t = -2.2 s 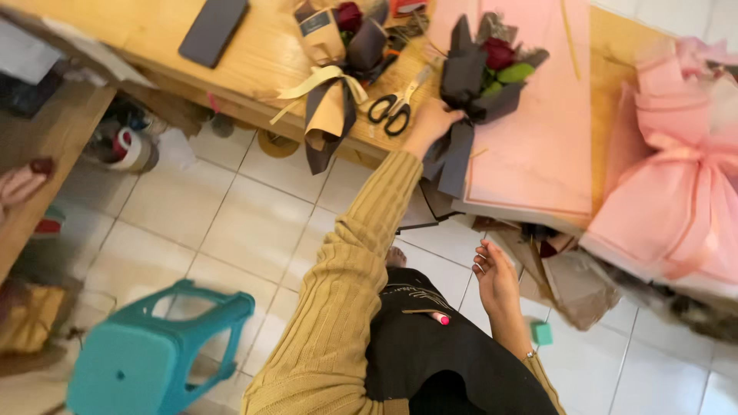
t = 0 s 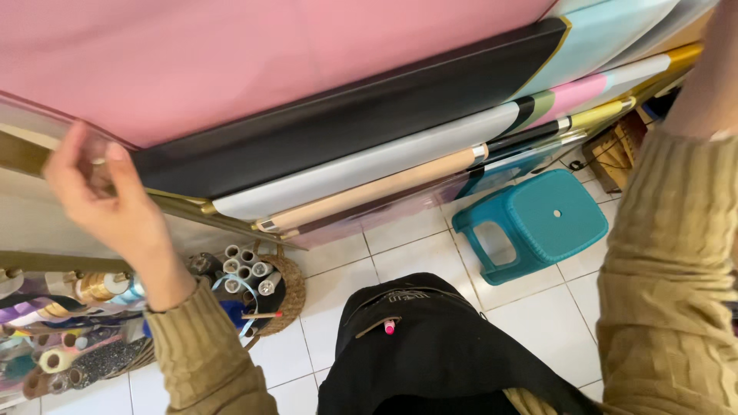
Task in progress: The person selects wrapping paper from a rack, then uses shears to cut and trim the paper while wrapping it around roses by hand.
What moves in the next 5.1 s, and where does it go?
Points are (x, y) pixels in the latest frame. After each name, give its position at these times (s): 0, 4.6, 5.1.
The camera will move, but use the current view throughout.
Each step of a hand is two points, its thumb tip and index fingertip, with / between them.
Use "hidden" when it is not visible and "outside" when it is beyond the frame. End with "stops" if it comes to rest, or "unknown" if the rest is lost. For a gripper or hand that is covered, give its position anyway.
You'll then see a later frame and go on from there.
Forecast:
left hand: (115, 151)/(81, 133) outside outside

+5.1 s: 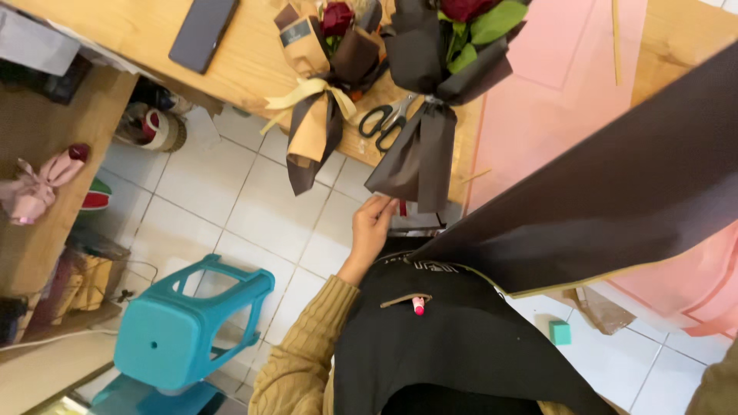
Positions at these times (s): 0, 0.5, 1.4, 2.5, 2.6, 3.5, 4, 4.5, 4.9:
red rose bouquet in black wrap: (438, 75) (437, 52) (489, 72) (399, 96) (384, 102) (328, 128) stops
small rose bouquet in tan and black wrap: (325, 78) (325, 78) (318, 68) (160, 163) (156, 191) (165, 246) (169, 243) (172, 246) (166, 247)
left hand: (395, 199)/(400, 194) (384, 188)/(387, 199) (319, 72)/(298, 94) (236, 189)/(230, 180) (236, 211)/(228, 203) (248, 241)/(228, 235) (253, 237)/(234, 230) (250, 236)/(231, 230) (246, 235)/(225, 229)

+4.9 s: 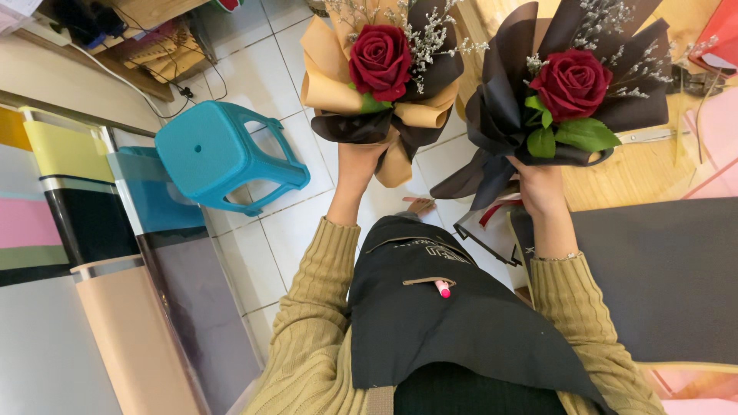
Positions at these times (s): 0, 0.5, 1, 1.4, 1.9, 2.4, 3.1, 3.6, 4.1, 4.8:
red rose bouquet in black wrap: (553, 106) (562, 109) (566, 118) (583, 129) (628, 132) (606, 111) (564, 102) (510, 103) (433, 52) (314, 35)
small rose bouquet in tan and black wrap: (378, 86) (386, 81) (399, 58) (507, 19) (549, 1) (504, 17) stops
left hand: (398, 134)/(381, 115) (404, 133)/(388, 113) (417, 114)/(402, 97) (512, 43)/(489, 47) (517, 51)/(507, 33) (437, 196)/(439, 184) (414, 213)/(414, 212) (387, 215)/(393, 211) (359, 208)/(365, 206) (325, 190)/(330, 192)
right hand: (507, 152)/(527, 120) (513, 154)/(536, 121) (518, 160)/(542, 131) (539, 167)/(561, 142) (554, 169)/(581, 145) (530, 150)/(556, 129) (489, 167)/(503, 145) (455, 186)/(466, 154) (398, 184)/(403, 150) (344, 179)/(345, 147)

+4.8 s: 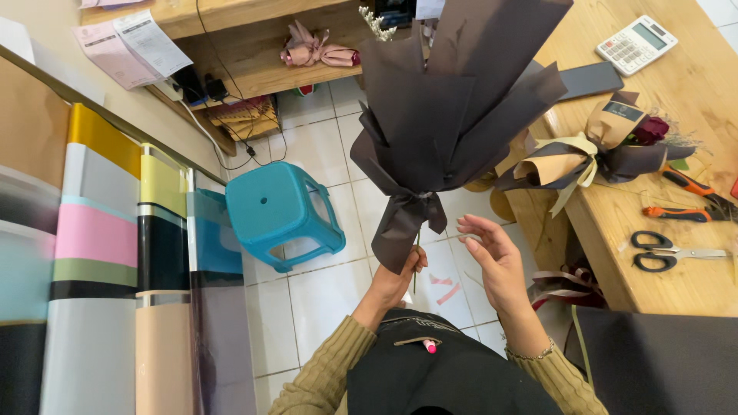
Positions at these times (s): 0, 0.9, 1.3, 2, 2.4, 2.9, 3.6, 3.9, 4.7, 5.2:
red rose bouquet in black wrap: (438, 127) (396, 115) (394, 114) (404, 119) (404, 121) (420, 126) (499, 146) (511, 154) (509, 164) (496, 168)
left hand: (418, 252)/(422, 255) (386, 243)/(390, 247) (381, 242)/(385, 242) (379, 241)/(381, 240) (381, 236)/(382, 234) (390, 225)/(390, 220) (404, 240)/(403, 231) (403, 240)/(402, 236) stops
right hand: (469, 242)/(470, 215) (422, 227)/(422, 208) (412, 225)/(411, 208) (412, 227)/(411, 210) (418, 229)/(416, 214) (431, 231)/(430, 216) (478, 218)/(482, 195) (467, 208)/(480, 182) (454, 205)/(475, 174) (453, 213)/(471, 185)

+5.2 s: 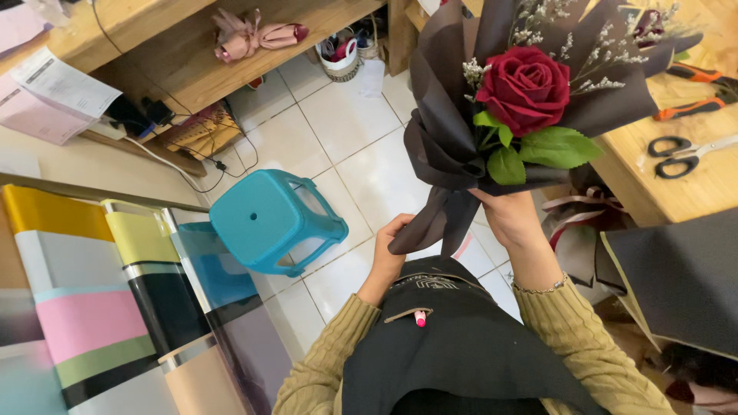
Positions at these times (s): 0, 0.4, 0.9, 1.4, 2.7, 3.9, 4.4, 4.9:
red rose bouquet in black wrap: (502, 121) (503, 122) (664, 162) outside outside outside outside outside
black wrapping sheet with gold border: (680, 282) (680, 282) (680, 282) outside outside stops
black-handled scissors: (692, 152) (692, 152) (692, 152) (692, 152) (685, 155) outside outside outside
left hand: (421, 226)/(422, 220) (449, 236)/(453, 230) (542, 246)/(550, 242) (700, 227)/(712, 224) (654, 176)/(651, 153) outside (727, 229)/(732, 214) (719, 240)/(720, 229)
right hand: (468, 183)/(480, 147) (484, 189)/(489, 169) (608, 226)/(621, 207) outside outside outside outside outside

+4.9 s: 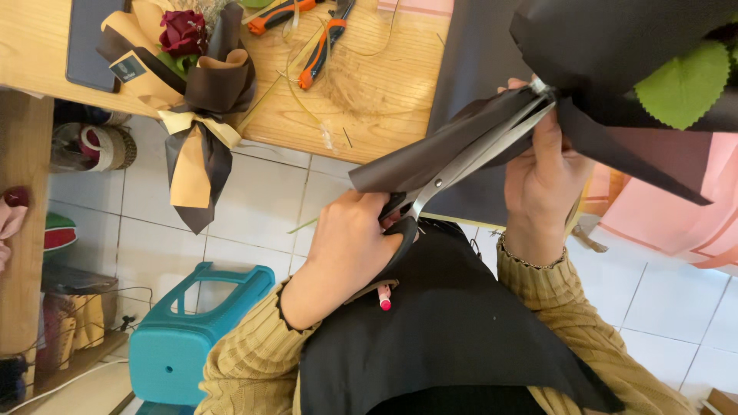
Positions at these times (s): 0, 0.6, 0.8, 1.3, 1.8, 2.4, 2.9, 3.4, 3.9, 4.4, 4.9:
red rose bouquet in black wrap: (588, 69) (608, 82) (611, 82) (603, 90) (573, 67) (529, 45) (541, 50) (573, 41) (572, 39) (414, 1) (371, 12)
black-handled scissors: (436, 184) (440, 181) (443, 182) (450, 189) (447, 171) (330, 96) (341, 93) (341, 93) (341, 93) (341, 93) hidden
crumpled strip of black paper: hidden hidden hidden hidden hidden hidden hidden (557, 96) (563, 99) (585, 90) (613, 77)
left hand: (385, 230)/(378, 221) (390, 223)/(381, 201) (392, 226)/(384, 204) (404, 228)/(399, 221) (417, 219)/(402, 209) (337, 130)/(308, 120) (432, 171)/(434, 168) (408, 141)/(423, 150) (498, 91)/(480, 61) (398, 16)/(419, 25) (364, 38)/(396, 24)
right hand: (548, 109)/(553, 81) (553, 119)/(570, 94) (550, 124)/(571, 97) (541, 130)/(567, 106) (531, 117)/(552, 90) (510, 88)/(516, 78) (519, 91)/(522, 87) (538, 90)/(534, 78) (522, 106)/(526, 94) (558, 95)/(546, 90) (618, 84)/(621, 83)

